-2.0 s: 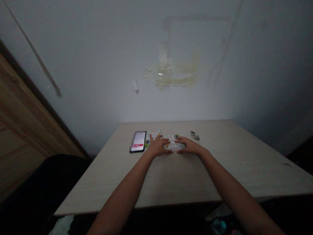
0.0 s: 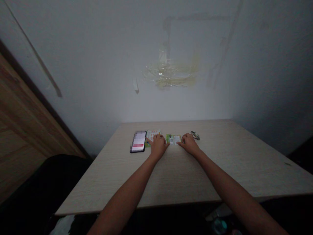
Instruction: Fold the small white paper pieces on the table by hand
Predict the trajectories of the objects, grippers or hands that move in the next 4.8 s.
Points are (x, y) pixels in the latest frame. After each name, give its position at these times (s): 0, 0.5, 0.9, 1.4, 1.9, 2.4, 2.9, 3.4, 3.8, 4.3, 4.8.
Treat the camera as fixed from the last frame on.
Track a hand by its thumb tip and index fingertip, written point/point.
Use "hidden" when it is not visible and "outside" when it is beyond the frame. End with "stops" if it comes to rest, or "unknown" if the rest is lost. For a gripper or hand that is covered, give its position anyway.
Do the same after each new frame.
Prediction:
left hand: (169, 142)/(166, 144) (169, 143)/(171, 140) (171, 145)/(172, 143) stops
right hand: (178, 143)/(182, 143) (178, 143)/(174, 141) (177, 146)/(175, 142) (177, 146)/(175, 145) (176, 146)/(175, 146) (176, 143)/(175, 141) stops

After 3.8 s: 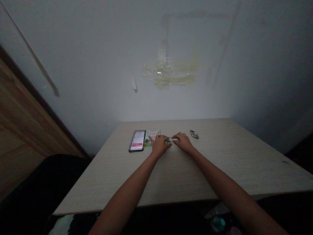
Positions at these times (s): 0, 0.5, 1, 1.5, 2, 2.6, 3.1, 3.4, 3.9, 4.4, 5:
right hand: (173, 141)/(173, 139) (176, 140)/(174, 140) (175, 140)/(174, 140) (175, 140)/(174, 140) (175, 140)/(174, 141) (175, 140)/(174, 141) (176, 139)/(174, 139) (178, 139)/(178, 137) (176, 141)/(177, 140) (180, 138)/(181, 138) (178, 140)/(179, 138)

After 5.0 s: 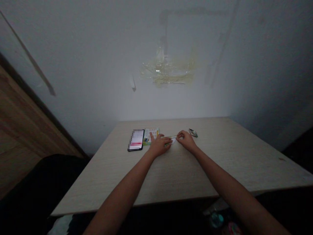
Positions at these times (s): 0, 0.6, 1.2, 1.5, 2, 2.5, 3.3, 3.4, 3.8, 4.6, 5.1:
right hand: (178, 138)/(178, 136) (176, 140)/(177, 138) (176, 140)/(176, 139) (175, 141)/(175, 141) (174, 142)/(175, 142) (174, 144)/(175, 143) (176, 140)/(177, 139) (177, 139)/(178, 138) (180, 136)/(180, 137) (178, 136)/(178, 136) (177, 138)/(177, 137)

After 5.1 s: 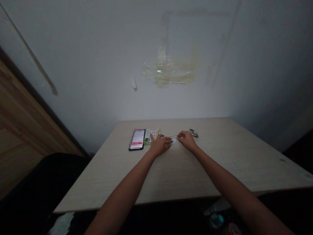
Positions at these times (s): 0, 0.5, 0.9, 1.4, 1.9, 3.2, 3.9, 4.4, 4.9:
right hand: (178, 138)/(178, 137) (176, 141)/(177, 140) (175, 143)/(175, 142) (176, 142)/(177, 140) (176, 142)/(177, 141) (180, 136)/(180, 135) (177, 138)/(178, 137) (176, 141)/(176, 140) (175, 144)/(175, 142)

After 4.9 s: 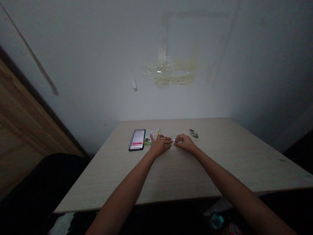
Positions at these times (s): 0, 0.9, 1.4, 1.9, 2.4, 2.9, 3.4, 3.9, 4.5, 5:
right hand: (175, 144)/(175, 143) (177, 141)/(177, 140) (180, 137)/(180, 136) (181, 137)/(178, 136) (177, 142)/(175, 141) (176, 143)/(173, 140) (176, 142)/(173, 142) (174, 144)/(174, 144) stops

